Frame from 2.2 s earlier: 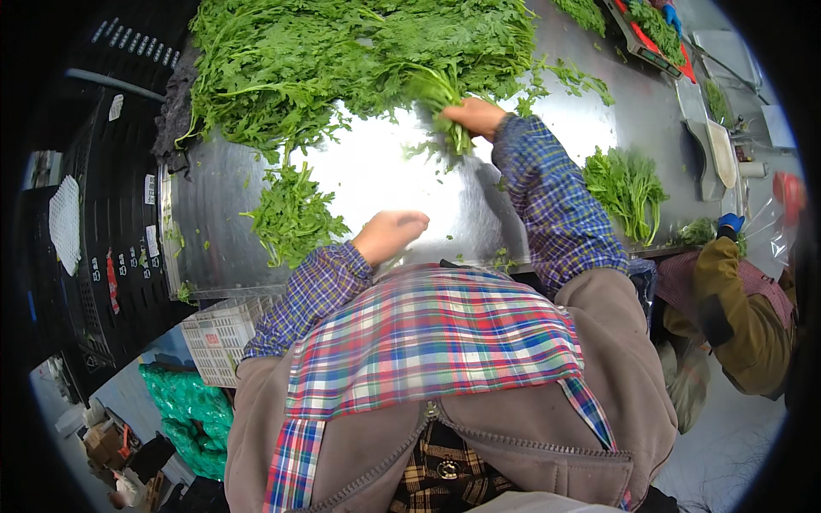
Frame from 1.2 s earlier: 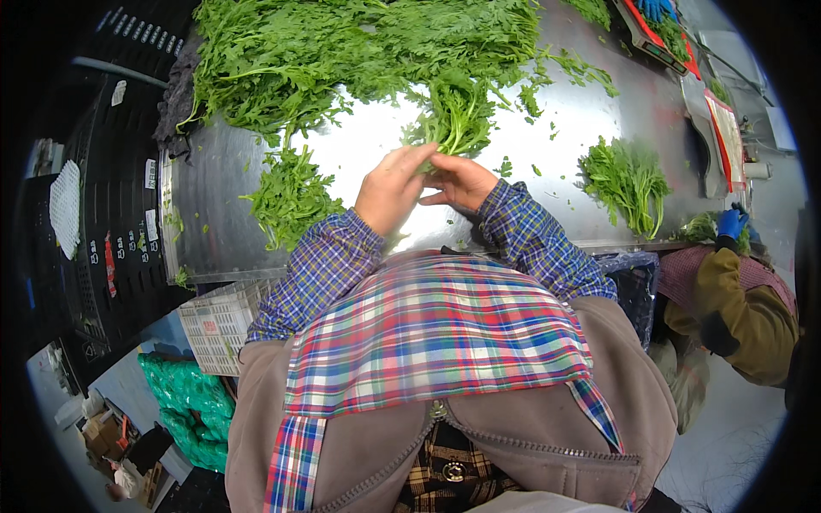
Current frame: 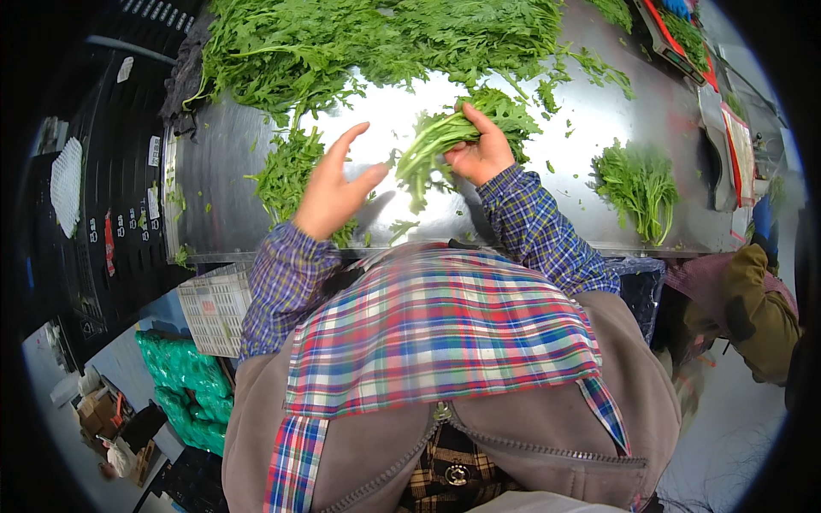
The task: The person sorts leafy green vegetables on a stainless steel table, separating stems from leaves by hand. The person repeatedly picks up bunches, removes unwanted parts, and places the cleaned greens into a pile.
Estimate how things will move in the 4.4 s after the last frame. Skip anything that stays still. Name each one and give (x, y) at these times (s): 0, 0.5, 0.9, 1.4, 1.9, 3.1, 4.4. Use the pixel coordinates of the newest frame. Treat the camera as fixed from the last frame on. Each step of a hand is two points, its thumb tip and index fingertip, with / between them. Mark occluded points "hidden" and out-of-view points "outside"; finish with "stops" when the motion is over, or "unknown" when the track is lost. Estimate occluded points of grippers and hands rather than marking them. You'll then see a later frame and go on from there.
bunch of leafy greens: (464, 127) (463, 134) (475, 132) (482, 131) (477, 131) (478, 136) (497, 125)
left hand: (380, 165)/(367, 128) (396, 169)/(396, 154) (302, 179)/(296, 152) (408, 174)/(413, 166) (350, 168)/(354, 169) (430, 153)/(429, 147) (336, 173)/(343, 164)
right hand: (466, 108)/(457, 111) (456, 139)/(441, 127) (487, 133)/(481, 124) (486, 140)/(487, 131) (495, 136)/(492, 126) (468, 131)/(461, 120) (492, 106)/(484, 99)

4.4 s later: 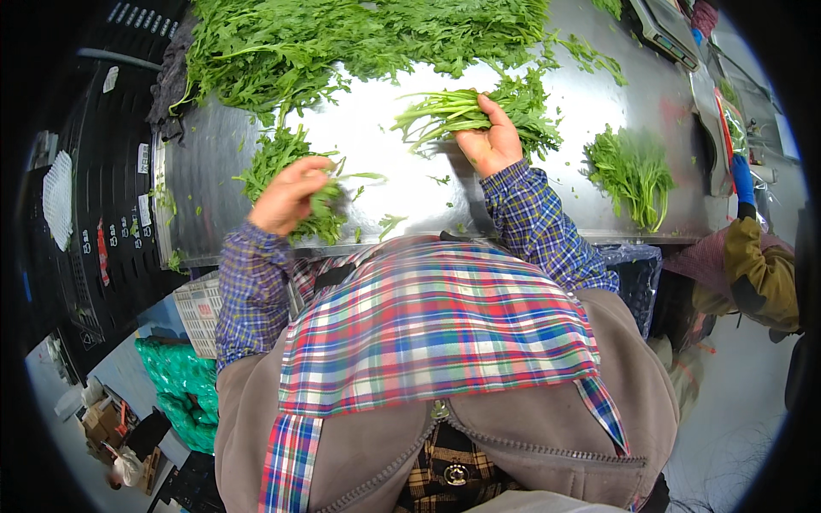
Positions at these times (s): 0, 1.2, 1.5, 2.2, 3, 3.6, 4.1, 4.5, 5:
bunch of leafy greens: (485, 114) (471, 127) (463, 122) (465, 128) (438, 129) stops
left hand: (323, 170)/(330, 160) (427, 157)/(429, 145) (419, 145)/(420, 137) (304, 147)/(296, 128) (415, 168)/(416, 166) (408, 166)/(405, 164) (414, 164)/(411, 159) (320, 130)/(316, 133) (402, 163)/(402, 161)
right hand: (479, 96)/(470, 89) (462, 109)/(444, 106) (459, 107)/(440, 105) (454, 110)/(445, 113) (437, 149)/(416, 128) (433, 142)/(410, 133) (420, 153)/(411, 147) (423, 150)/(414, 147) (427, 143)/(413, 147)

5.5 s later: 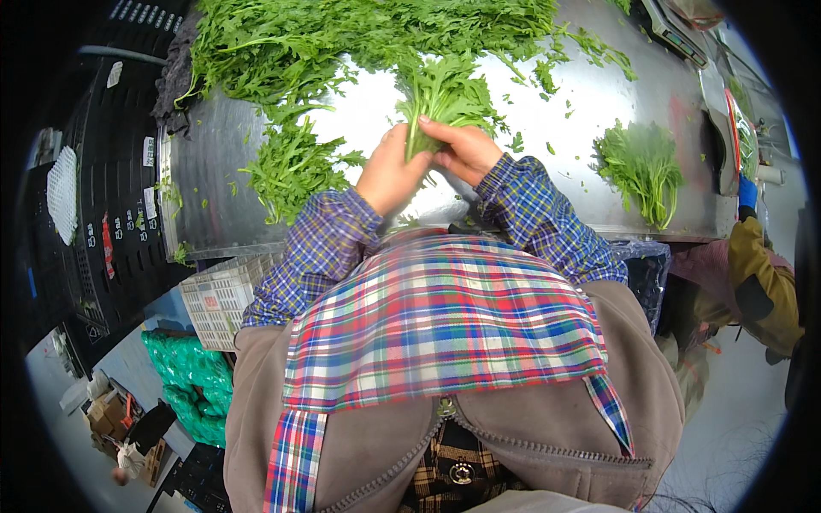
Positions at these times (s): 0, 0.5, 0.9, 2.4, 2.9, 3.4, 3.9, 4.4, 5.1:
bunch of leafy greens: (439, 109) (429, 121) (430, 123) (483, 137) (488, 130) (481, 135) (471, 141) (463, 155) (506, 134)
left hand: (430, 148)/(417, 128) (409, 144)/(424, 146) (407, 158)/(420, 154) (400, 137)/(403, 124) (403, 145)/(401, 124) (411, 146)/(402, 104) (432, 155)/(447, 137) (407, 191)/(420, 171) (435, 191)/(440, 172)
right hand: (427, 117)/(416, 120) (443, 138)/(440, 136) (453, 140)/(442, 138) (446, 146)/(432, 133) (438, 144)/(424, 131) (447, 147)/(433, 135) (460, 146)/(445, 134) (456, 132)/(441, 122) (478, 132)/(455, 124)

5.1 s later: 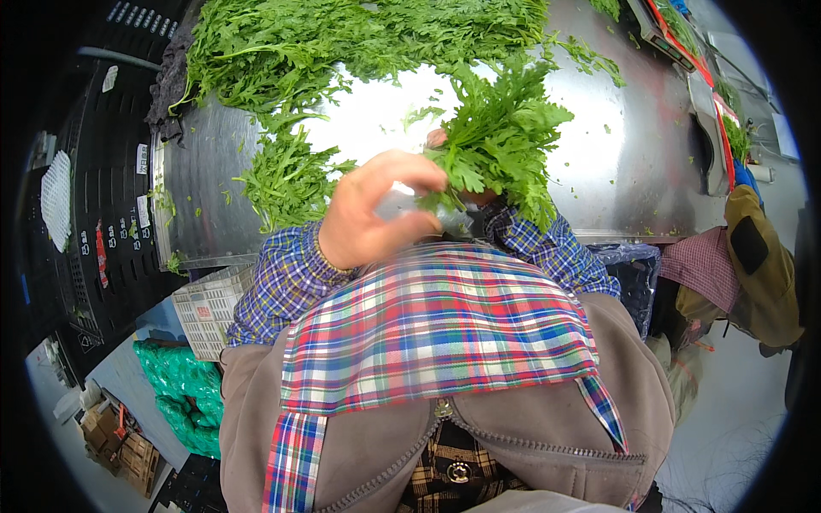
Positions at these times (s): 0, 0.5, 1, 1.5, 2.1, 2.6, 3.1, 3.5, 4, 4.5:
bunch of leafy greens: (498, 141) (492, 156) (502, 158) (533, 118) (548, 154) (555, 143) (586, 126) (624, 166) (637, 179) (637, 179)
left hand: (432, 198)/(436, 179) (438, 142)/(437, 126) (441, 153)/(426, 92) (397, 160)/(393, 136) (394, 177)/(397, 168) (396, 182)/(399, 177) (393, 181)/(397, 179) (394, 183)/(400, 181) (401, 188)/(406, 185) (397, 176)/(402, 174)
right hand: (470, 140)/(448, 132) (448, 150)/(430, 138) (441, 159)/(432, 138) (521, 159)/(519, 149) (563, 185)/(566, 169) (566, 174)/(568, 158) (596, 157)/(610, 145) (624, 193)/(649, 180) (529, 94)/(540, 89) (449, 64)/(461, 47)

